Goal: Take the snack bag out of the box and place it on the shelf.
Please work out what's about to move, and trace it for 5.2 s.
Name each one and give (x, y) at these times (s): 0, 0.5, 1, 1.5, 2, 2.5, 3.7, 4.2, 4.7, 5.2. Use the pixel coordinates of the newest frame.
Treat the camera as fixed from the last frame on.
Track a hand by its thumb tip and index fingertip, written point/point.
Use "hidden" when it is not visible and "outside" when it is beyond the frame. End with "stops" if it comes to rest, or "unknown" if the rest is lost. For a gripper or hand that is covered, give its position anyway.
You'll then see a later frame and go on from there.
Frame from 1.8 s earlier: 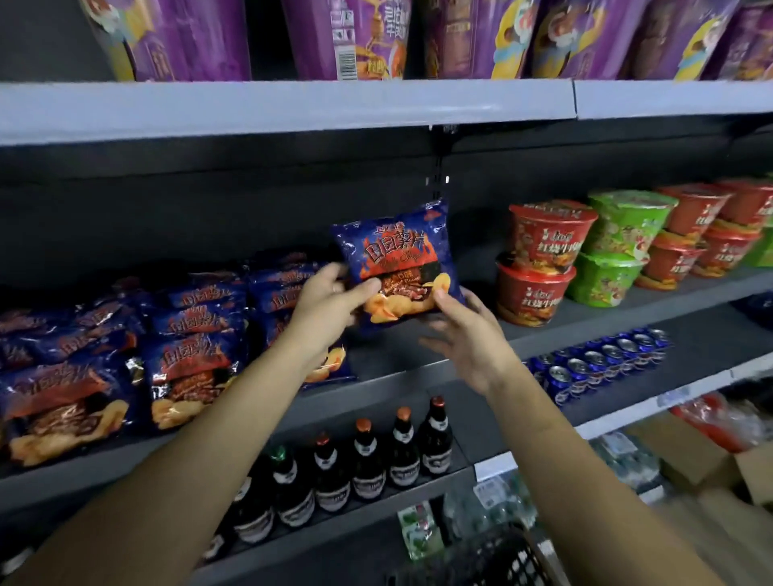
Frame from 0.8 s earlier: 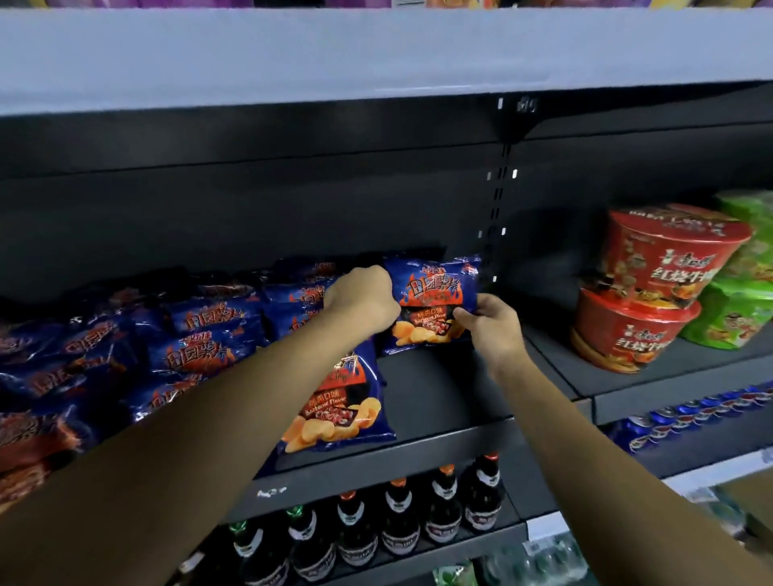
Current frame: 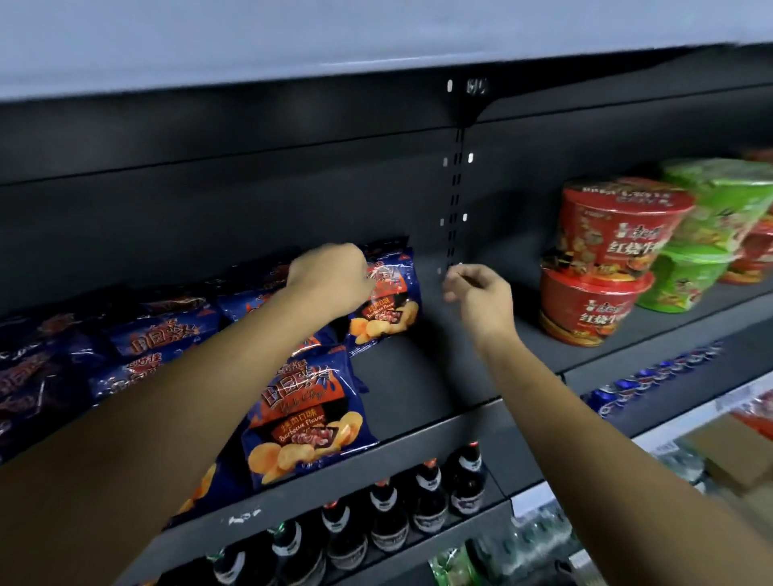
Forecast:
blue chip bag: (382, 300) (371, 279) stops
blue chip bag: hidden hidden outside outside outside outside (407, 310) (343, 305) (341, 322) (345, 300)
left hand: (368, 279)/(351, 293) (695, 530)/(662, 535) outside outside outside outside (378, 340)/(361, 291) (333, 333)/(285, 274) (312, 320)/(290, 268) (367, 308)/(340, 277)
right hand: (450, 280)/(448, 277) (731, 482)/(720, 486) outside outside outside outside (437, 314)/(419, 312) (381, 310)/(361, 302) (389, 315)/(386, 294) (342, 336)/(348, 306)

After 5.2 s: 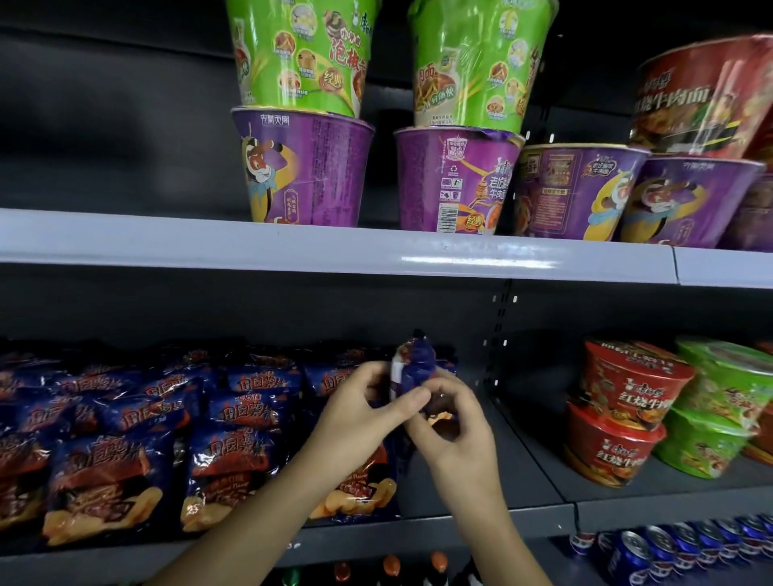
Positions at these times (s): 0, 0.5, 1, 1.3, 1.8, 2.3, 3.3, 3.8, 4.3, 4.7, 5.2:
blue chip bag: (417, 387) (415, 407) (450, 426) (454, 424) (424, 421) (410, 419) (390, 392) stops
left hand: (429, 395)/(414, 371) (412, 404)/(405, 379) (445, 425)/(409, 392) (439, 421)/(417, 389) (416, 461)/(410, 442) (400, 461)/(394, 451) outside outside outside outside outside
right hand: (407, 411)/(416, 391) (451, 407)/(458, 383) (480, 426)/(480, 412) (480, 421)/(481, 409) (443, 428)/(446, 410) (429, 420)/(436, 403) outside outside outside outside outside

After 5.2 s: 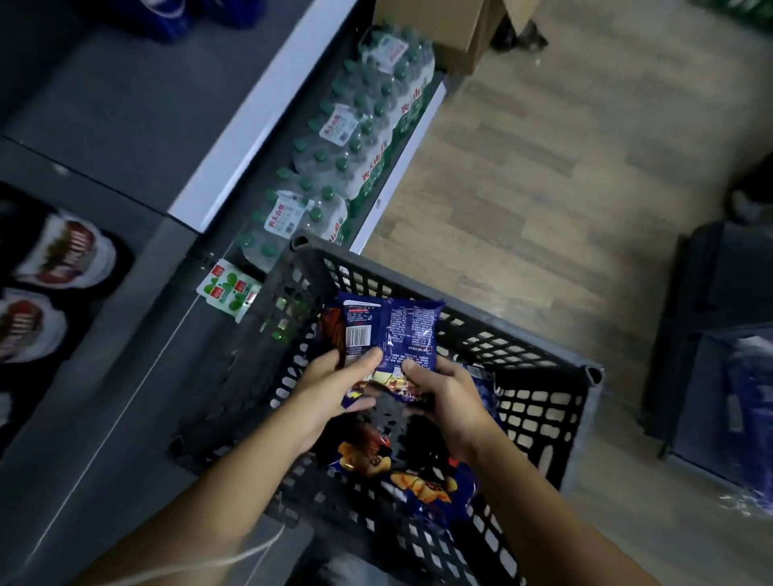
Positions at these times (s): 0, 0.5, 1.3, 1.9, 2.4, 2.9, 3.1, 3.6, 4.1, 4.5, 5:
blue chip bag: (388, 346) (257, 285) hidden hidden hidden hidden hidden hidden hidden hidden hidden
left hand: (384, 352)/(374, 354) (236, 323)/(224, 299) unknown
right hand: (402, 368)/(396, 365) (291, 323)/(281, 313) unknown

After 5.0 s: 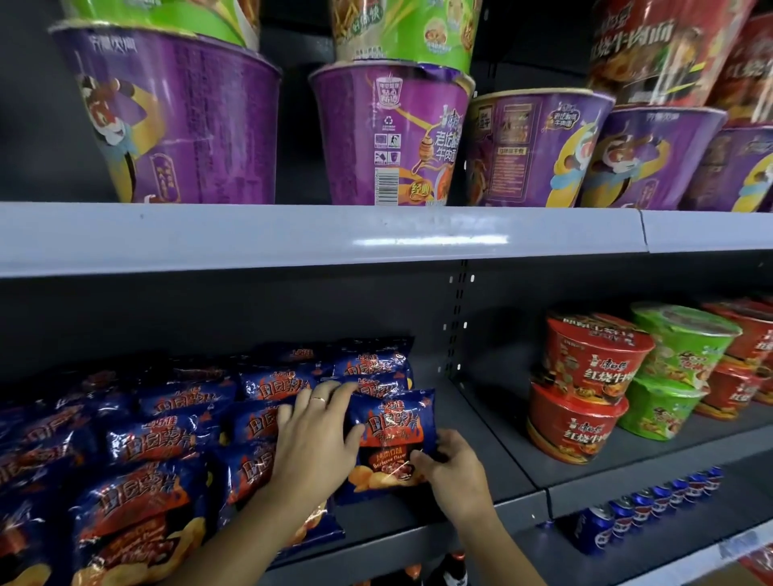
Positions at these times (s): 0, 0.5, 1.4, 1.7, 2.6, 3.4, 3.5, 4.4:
blue chip bag: hidden hidden hidden outside outside outside outside (471, 439)
left hand: (364, 419)/(353, 374) (397, 432)/(397, 427) outside outside outside outside outside (447, 476)/(448, 432)
right hand: (412, 453)/(420, 437) (493, 444)/(484, 445) outside outside outside outside outside (517, 438)/(505, 437)

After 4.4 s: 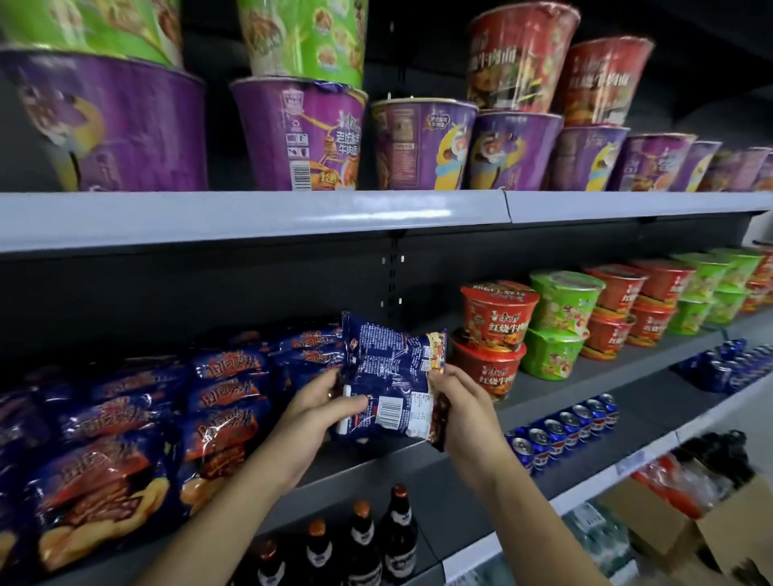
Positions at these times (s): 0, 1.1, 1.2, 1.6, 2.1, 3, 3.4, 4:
blue chip bag: (391, 381) (387, 386) (389, 388) (394, 367) (382, 363) (390, 365) (405, 400) (403, 369)
left hand: (368, 405)/(372, 376) (365, 348)/(356, 322) (363, 346)/(347, 322) (413, 375)/(398, 363) (374, 365)/(376, 352) (387, 363)/(376, 354) (389, 391)/(382, 367) (392, 378)/(378, 362)
right hand: (427, 375)/(417, 375) (432, 379)/(416, 377) (430, 377)/(419, 381) (428, 361)/(406, 356) (422, 374)/(425, 355) (415, 387)/(419, 368) (428, 387)/(427, 361) (422, 379)/(421, 362)

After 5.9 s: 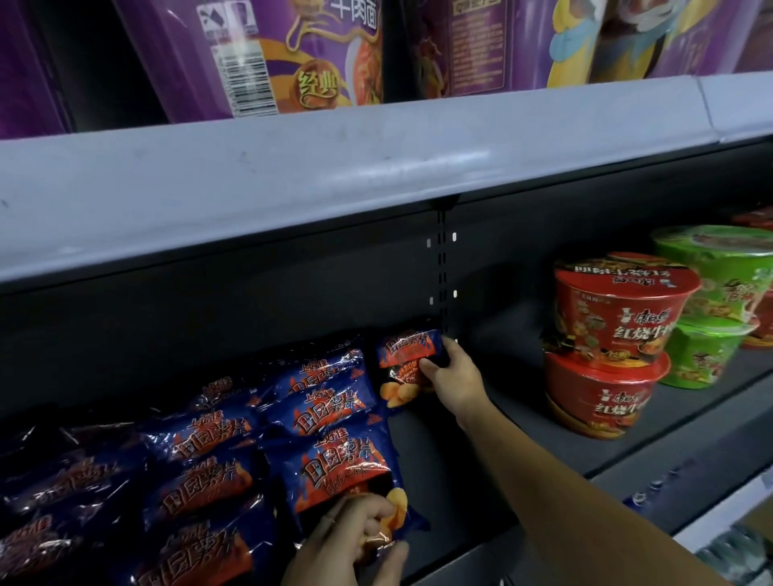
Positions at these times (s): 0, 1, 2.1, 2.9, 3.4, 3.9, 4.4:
blue chip bag: hidden hidden outside outside outside (615, 523) (509, 457)
left hand: (421, 548)/(406, 471) outside outside outside outside (582, 568)/(559, 494) (482, 510)/(429, 419)
right hand: (422, 361)/(426, 342) outside outside outside outside (672, 554)/(634, 493) (554, 453)/(537, 439)

